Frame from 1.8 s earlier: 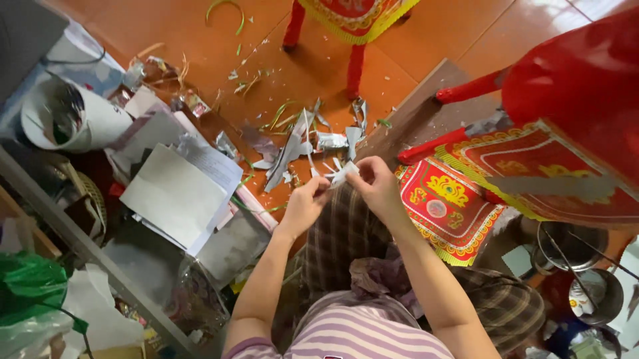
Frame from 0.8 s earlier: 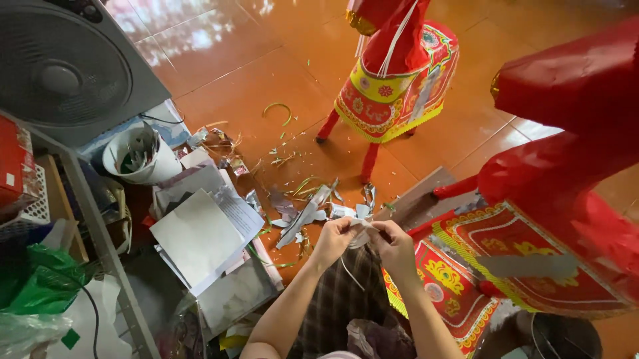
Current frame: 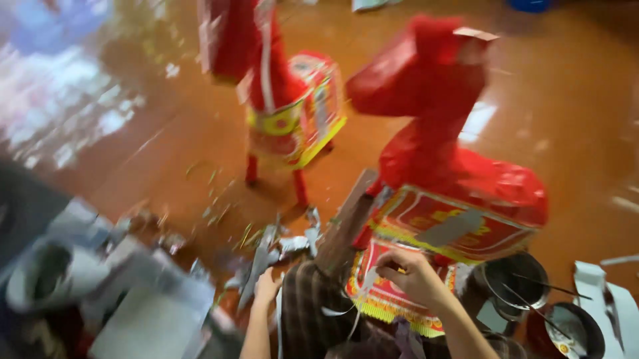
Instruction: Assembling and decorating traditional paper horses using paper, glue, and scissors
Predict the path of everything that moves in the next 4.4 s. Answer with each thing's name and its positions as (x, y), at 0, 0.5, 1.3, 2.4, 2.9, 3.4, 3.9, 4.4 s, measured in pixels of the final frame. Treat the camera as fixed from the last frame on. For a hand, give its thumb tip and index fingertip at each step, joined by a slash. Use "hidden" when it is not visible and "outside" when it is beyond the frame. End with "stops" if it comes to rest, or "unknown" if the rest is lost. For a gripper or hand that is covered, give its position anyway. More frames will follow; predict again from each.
white paper rein strips: (361, 294) (426, 163) (406, 146) (346, 177) stops
colourful paper horse eye cutout: hidden hidden hidden hidden (588, 356) (579, 341) (635, 337) (493, 281)
left hand: (285, 277)/(277, 263) (417, 130)/(391, 52) (431, 96)/(408, 42) (320, 153)/(326, 161) (374, 277)/(375, 272) (323, 277)/(320, 278) (337, 274)/(332, 276) (341, 279)/(340, 276)
right hand: (380, 274)/(376, 268) (433, 111)/(438, 108) (435, 103)/(499, 43) (509, 330)/(513, 326) outside (575, 345)/(576, 348) (623, 335)/(620, 329) (496, 286)/(490, 280)

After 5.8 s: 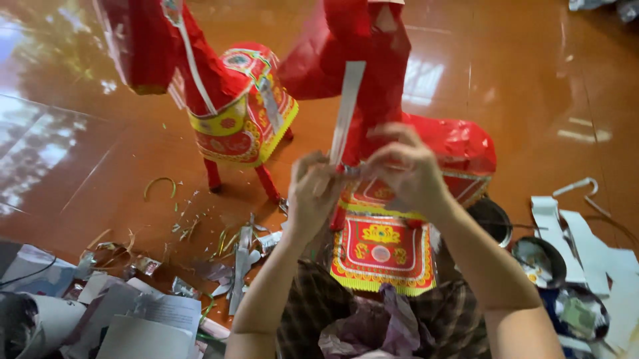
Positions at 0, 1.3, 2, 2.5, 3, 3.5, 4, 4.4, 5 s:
yellow serrated paper mane with white back: hidden hidden hidden hidden (233, 314) (341, 263) (374, 247) (405, 265) (367, 259)
thin dark glue brush: (482, 253) (482, 253) (482, 253) (482, 253) (482, 253) (482, 253) (482, 253) (482, 253) (464, 253)
left hand: (348, 180)/(338, 173) (232, 195)/(219, 190) outside outside (229, 322)/(219, 289) (336, 268)/(321, 242) (371, 289)/(362, 249) (383, 290)/(383, 284) (371, 271)/(368, 268)

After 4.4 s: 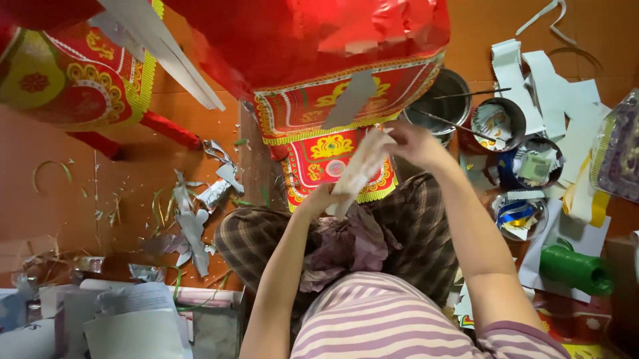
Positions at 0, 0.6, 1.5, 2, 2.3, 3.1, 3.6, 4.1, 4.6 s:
yellow serrated paper mane with white back: (361, 170) (325, 167) (328, 167) (328, 165) (328, 165) (326, 170) (324, 167) (323, 167) (319, 164)
thin dark glue brush: (454, 125) (421, 133) (337, 149) (343, 144) (349, 144) (353, 155) (344, 167) (349, 187) (344, 197)
left hand: (346, 199)/(346, 191) (333, 178)/(330, 175) (333, 183)/(332, 182) (334, 186)/(334, 182) (331, 189)/(332, 185) (333, 186)/(330, 186) (334, 193)/(331, 188) (336, 187)/(331, 186) (333, 179)/(326, 182)
right hand: (388, 148)/(388, 127) (424, 157)/(425, 144) (351, 165)/(347, 159) (350, 155)/(345, 148) (362, 161)/(358, 154) (373, 183)/(367, 171) (367, 189)/(357, 177) (372, 202)/(362, 192) (377, 219)/(367, 213)

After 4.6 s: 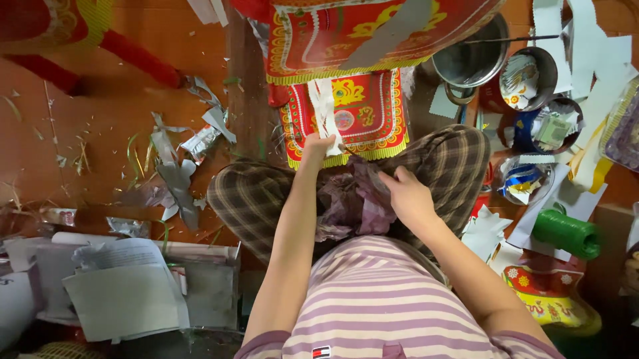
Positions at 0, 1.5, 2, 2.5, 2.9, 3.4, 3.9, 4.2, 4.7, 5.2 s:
yellow serrated paper mane with white back: (324, 116) (324, 122) (324, 120) (326, 122) (320, 114) (330, 144) (330, 70) (335, 48) hidden hidden
thin dark glue brush: (361, 162) (328, 113) (331, 95) (390, 134) (476, 74) (480, 96) stops
left hand: (339, 134)/(331, 136) (330, 150)/(332, 147) (330, 148)/(333, 146) (339, 155)/(337, 156) (333, 141)/(328, 138) (322, 171)/(305, 116) (252, 129)/(232, 103) (196, 131)/(152, 90) unknown
right hand: (392, 186)/(381, 178) (355, 140)/(345, 127) (343, 114)/(343, 111) (400, 144)/(399, 135) (453, 104)/(461, 97) (351, 162)/(341, 149) (455, 13)/(456, 7) outside unknown

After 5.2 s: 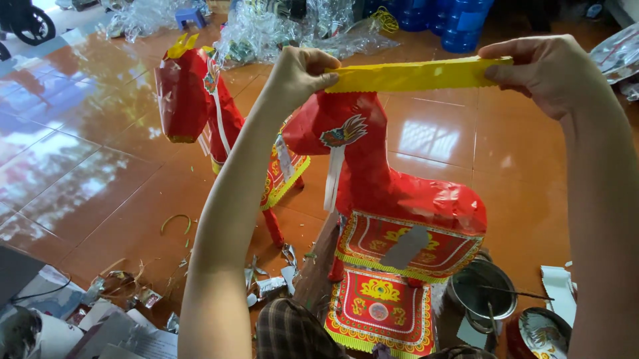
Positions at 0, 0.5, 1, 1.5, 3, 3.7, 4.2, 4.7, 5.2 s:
yellow serrated paper mane with white back: (414, 75) (418, 81) (420, 82) (409, 97) (415, 101) (404, 103) (399, 101) (390, 101) (399, 102)
left hand: (338, 79)/(339, 65) (344, 82)/(344, 75) (344, 81)/(346, 75) (346, 80)/(347, 77) (366, 92)/(362, 76) (361, 91)/(362, 76) (358, 92)/(363, 77) (360, 91)/(361, 75) (343, 74)/(348, 65)
right hand: (489, 72)/(486, 55) (482, 85)/(480, 73) (484, 93)/(485, 84) (454, 136)/(454, 131) (434, 139)/(444, 123) (392, 160)/(407, 146) (380, 158)/(401, 145) (379, 159)/(397, 149) (406, 160)/(405, 146)

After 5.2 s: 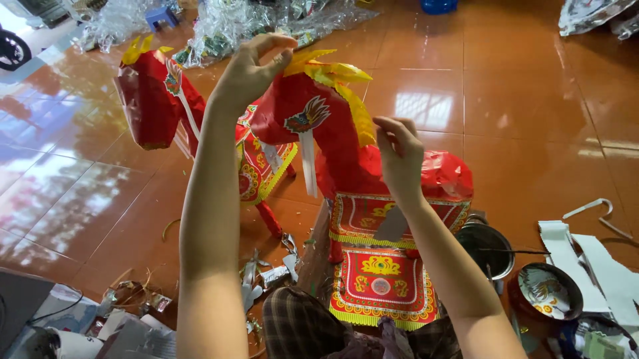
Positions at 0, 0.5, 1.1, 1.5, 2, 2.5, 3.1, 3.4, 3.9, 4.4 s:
red paper horse with partial decoration: (364, 179) (364, 179) (364, 179) (412, 184) (437, 194) (433, 193) (405, 202) (405, 207) (374, 221) (374, 221)
yellow serrated paper mane with white back: (337, 83) (326, 80) (411, 136) (411, 136) (411, 136) (411, 136) (411, 136) (411, 136) (411, 136) (390, 141)
left hand: (292, 56)/(297, 45) (286, 69)/(291, 58) (260, 181)/(261, 168) (373, 271)/(365, 240) (406, 291)/(406, 263) (340, 259)/(340, 251) (352, 295)/(336, 291) (352, 298)/(347, 283) (339, 297)/(347, 290) (391, 181)/(388, 169)
right hand: (377, 133)/(374, 119) (355, 118)/(345, 97) (399, 177)/(394, 157) (382, 261)/(378, 252) (357, 206)/(381, 197) (364, 212)/(373, 214) (435, 245)/(444, 225) (431, 245)/(437, 227) (469, 217)/(472, 214) (421, 149)/(428, 151)

